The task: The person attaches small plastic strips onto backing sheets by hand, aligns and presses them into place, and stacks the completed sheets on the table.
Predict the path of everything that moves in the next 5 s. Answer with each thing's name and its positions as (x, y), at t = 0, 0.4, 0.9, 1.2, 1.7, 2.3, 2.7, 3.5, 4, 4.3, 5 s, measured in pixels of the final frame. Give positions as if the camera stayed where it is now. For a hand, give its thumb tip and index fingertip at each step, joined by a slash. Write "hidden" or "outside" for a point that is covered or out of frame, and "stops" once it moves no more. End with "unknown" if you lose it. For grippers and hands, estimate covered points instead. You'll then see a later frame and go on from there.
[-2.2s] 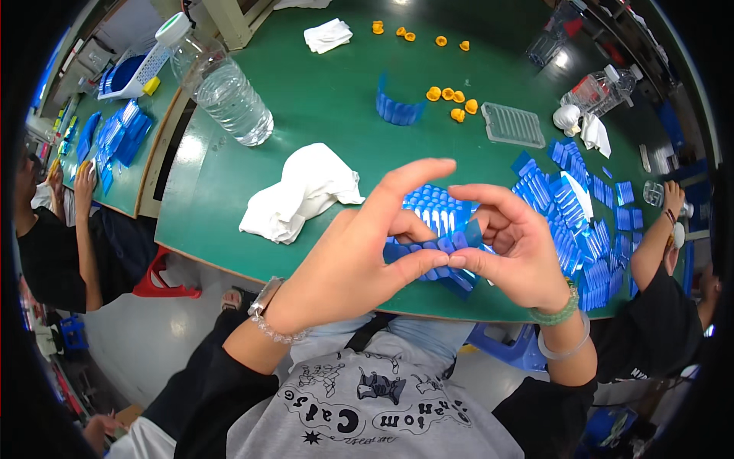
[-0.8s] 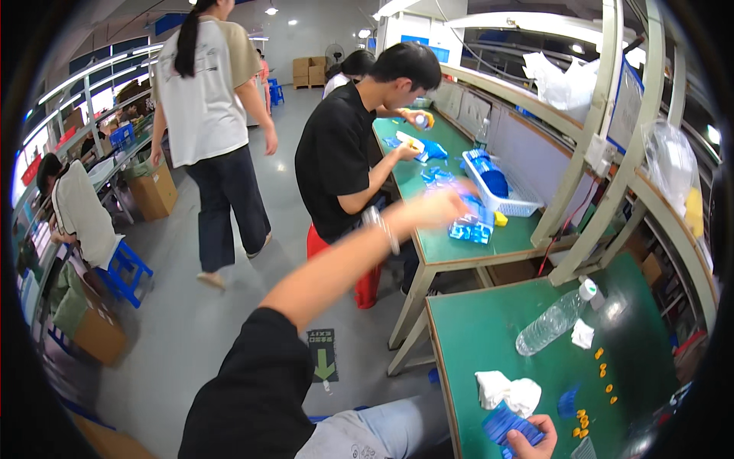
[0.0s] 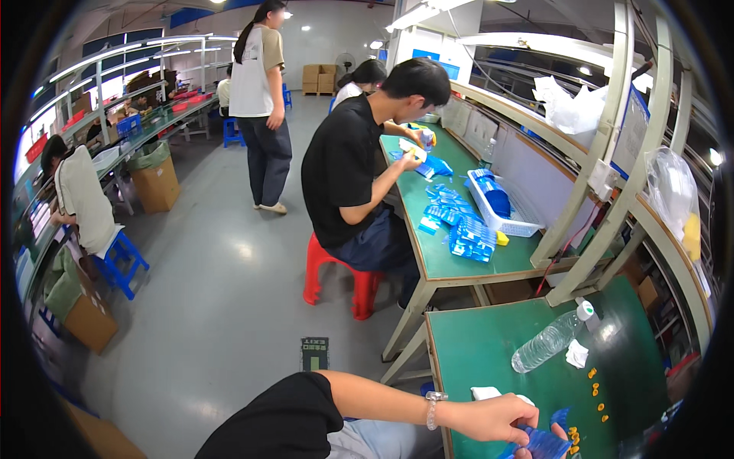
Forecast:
blue backing sheet filled with strips: (539, 445) (521, 454) outside outside outside outside outside outside outside outside outside
left hand: (524, 441)/(521, 432) outside outside outside/(514, 452) outside/(524, 456) outside outside outside outside outside outside
right hand: (522, 451)/(552, 428) outside outside outside outside outside outside outside outside outside outside

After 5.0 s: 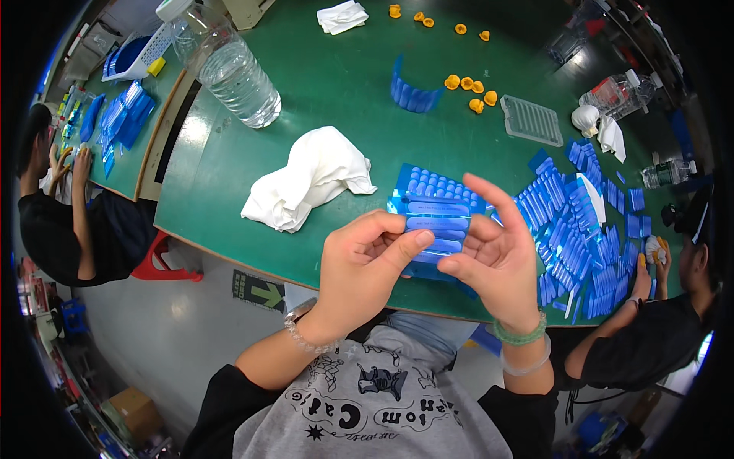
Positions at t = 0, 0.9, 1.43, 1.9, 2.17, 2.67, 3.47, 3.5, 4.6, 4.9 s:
blue backing sheet filled with strips: (437, 229) (443, 236) (437, 259) (425, 240) (430, 220) (430, 220) (430, 220) (430, 220) hidden hidden
blue backing sheet filled with strips: (413, 96) (413, 96) (413, 96) (413, 96) (413, 96) (409, 124) (417, 253) (423, 261) (427, 230) (435, 233)
left hand: (426, 241)/(420, 235) (432, 256)/(423, 252) (430, 260)/(419, 252) (391, 252)/(374, 250) (385, 219)/(376, 186) (373, 223)/(363, 189) (434, 269)/(446, 248) (434, 272)/(445, 249) (425, 265)/(423, 267) (425, 265)/(426, 262)
right hand: (442, 249)/(468, 179) (452, 243)/(478, 184) (441, 265)/(457, 194) (453, 247)/(476, 188) (467, 200)/(484, 151) (414, 139)/(410, 113) (440, 247)/(437, 241) (439, 247)/(436, 241) (432, 248)/(439, 244) (443, 259)/(448, 253)

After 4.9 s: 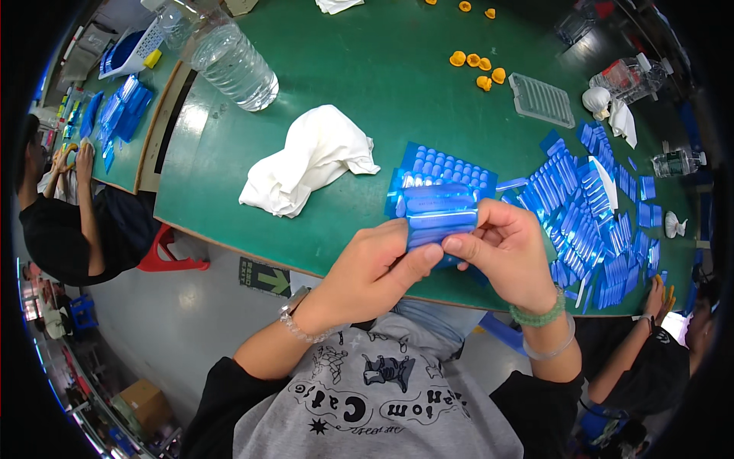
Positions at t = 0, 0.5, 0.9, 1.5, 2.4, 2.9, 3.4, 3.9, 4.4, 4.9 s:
blue backing sheet filled with strips: (442, 216) (437, 201) (447, 176) stops
stack of completed blue sheets: (446, 172) (446, 172) (446, 188) stops
blue backing sheet with several strips: (493, 242) (493, 242) (493, 242) (493, 242) (493, 242) (493, 242) (493, 242) (493, 242) (494, 264) (493, 260)
small blue plastic strip: hidden (493, 244) (493, 244) (479, 266) (471, 262) (472, 273) (479, 291) (500, 274) (565, 280) (539, 223)
small blue plastic strip: hidden hidden hidden hidden (460, 266) (461, 277) (472, 294) (478, 298) (530, 285) hidden
small blue plastic strip: (511, 262) (511, 262) (511, 262) (511, 262) (525, 272) stops
left hand: (431, 251)/(432, 247) (395, 203)/(381, 183) (421, 211)/(437, 167) (432, 307)/(452, 278) (448, 275)/(460, 257) (444, 284)/(456, 267) (441, 293)/(457, 280) (452, 310)/(466, 287) (458, 325)/(471, 286) (461, 315)/(476, 277)
right hand: (450, 244)/(455, 237) (469, 198)/(477, 168) (473, 304)/(483, 279) (495, 305)/(504, 284) (529, 283)/(534, 275) (532, 276)/(541, 262) (494, 301)/(499, 282) (488, 316)/(517, 280) (503, 316)/(542, 298) (513, 281)/(508, 246)

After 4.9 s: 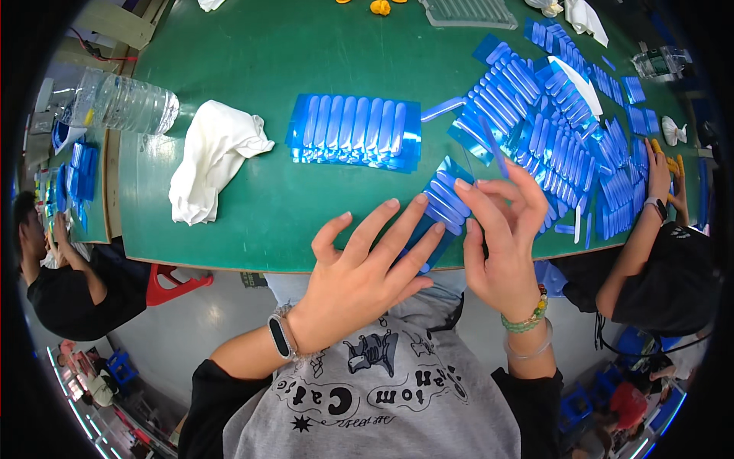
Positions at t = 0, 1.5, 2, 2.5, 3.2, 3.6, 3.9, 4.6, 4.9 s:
blue backing sheet with several strips: (442, 209) (423, 239) (410, 266) (413, 255) (414, 261) (413, 264) (410, 267) (407, 277) (414, 276)
small blue plastic strip: (494, 149) (490, 229) (474, 239) (459, 234) (457, 234) (481, 227) (468, 227) (434, 294) (420, 298)
small blue plastic strip: hidden (438, 272) (425, 300) (420, 297) (414, 295) (421, 298) (416, 302) (409, 307) (412, 308)
left hand: (427, 279)/(432, 232) (396, 313)/(405, 309) (403, 312)/(364, 244) (406, 312)/(375, 239) (404, 303)/(379, 244) (406, 303)/(383, 247) (404, 305)/(380, 253) (406, 314)/(379, 249) (411, 315)/(383, 248)
right hand: (483, 228)/(455, 188) (430, 309)/(472, 257) (438, 319)/(467, 263) (442, 305)/(477, 234) (437, 302)/(477, 231) (448, 308)/(484, 243) (430, 314)/(487, 244) (446, 296)/(470, 238) (431, 298)/(459, 242)

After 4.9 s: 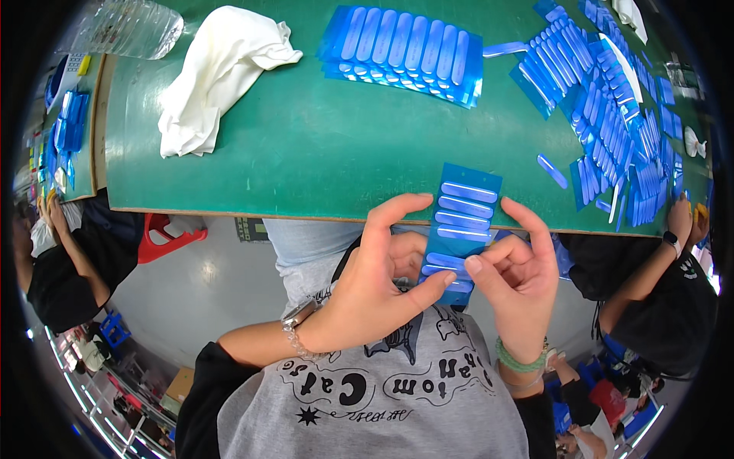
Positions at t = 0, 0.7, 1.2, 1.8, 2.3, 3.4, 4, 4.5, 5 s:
blue backing sheet with several strips: (461, 233) (460, 234) (454, 233) (455, 232) (458, 233) (465, 223) (474, 221) stops
left hand: (443, 280)/(420, 197) (441, 271)/(427, 207) (439, 266)/(419, 206) (438, 268)/(413, 198) (440, 268)/(422, 200) (442, 266)/(404, 181) (444, 265)/(412, 168) (445, 262)/(416, 169) (452, 260)/(428, 162)
right hand: (470, 262)/(503, 202) (467, 264)/(503, 203) (481, 276)/(516, 224) (480, 262)/(503, 205) (478, 264)/(506, 203) (483, 244)/(508, 183) (488, 251)/(521, 177) (485, 248)/(522, 173) (483, 248)/(528, 167)

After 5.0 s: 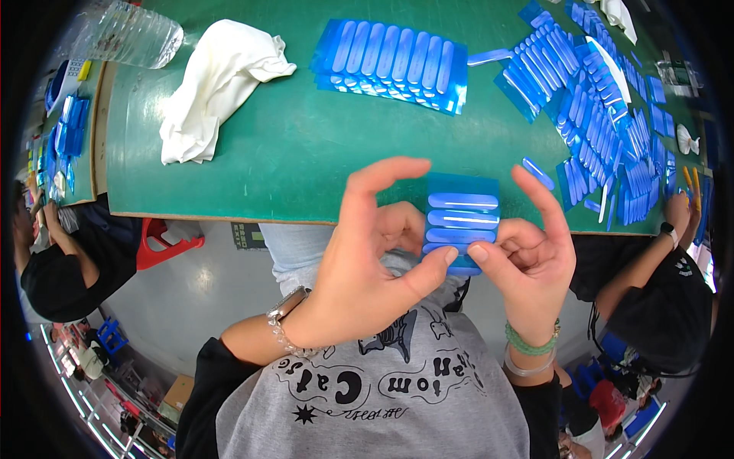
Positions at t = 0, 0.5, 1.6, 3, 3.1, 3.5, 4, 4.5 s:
blue backing sheet with several strips: (461, 225) (456, 214) (456, 193) (399, 182) (397, 176) (422, 159) (457, 164) (474, 155)
small blue plastic strip: (538, 173) (538, 173) (538, 173) (538, 173) (538, 173) (516, 243) (507, 216) (497, 180)
left hand: (441, 260)/(414, 167) (436, 248)/(382, 162) (428, 213)/(368, 102) (395, 177)/(348, 104) (380, 170)/(339, 105) (393, 173)/(384, 115) (449, 226)/(448, 130) (467, 233)/(451, 132)
right hand: (471, 249)/(514, 169) (462, 248)/(505, 152) (489, 213)/(515, 136) (535, 210)/(565, 170) (538, 212)/(564, 177) (521, 248)/(526, 233) (507, 218)/(540, 174) (504, 202)/(540, 186)

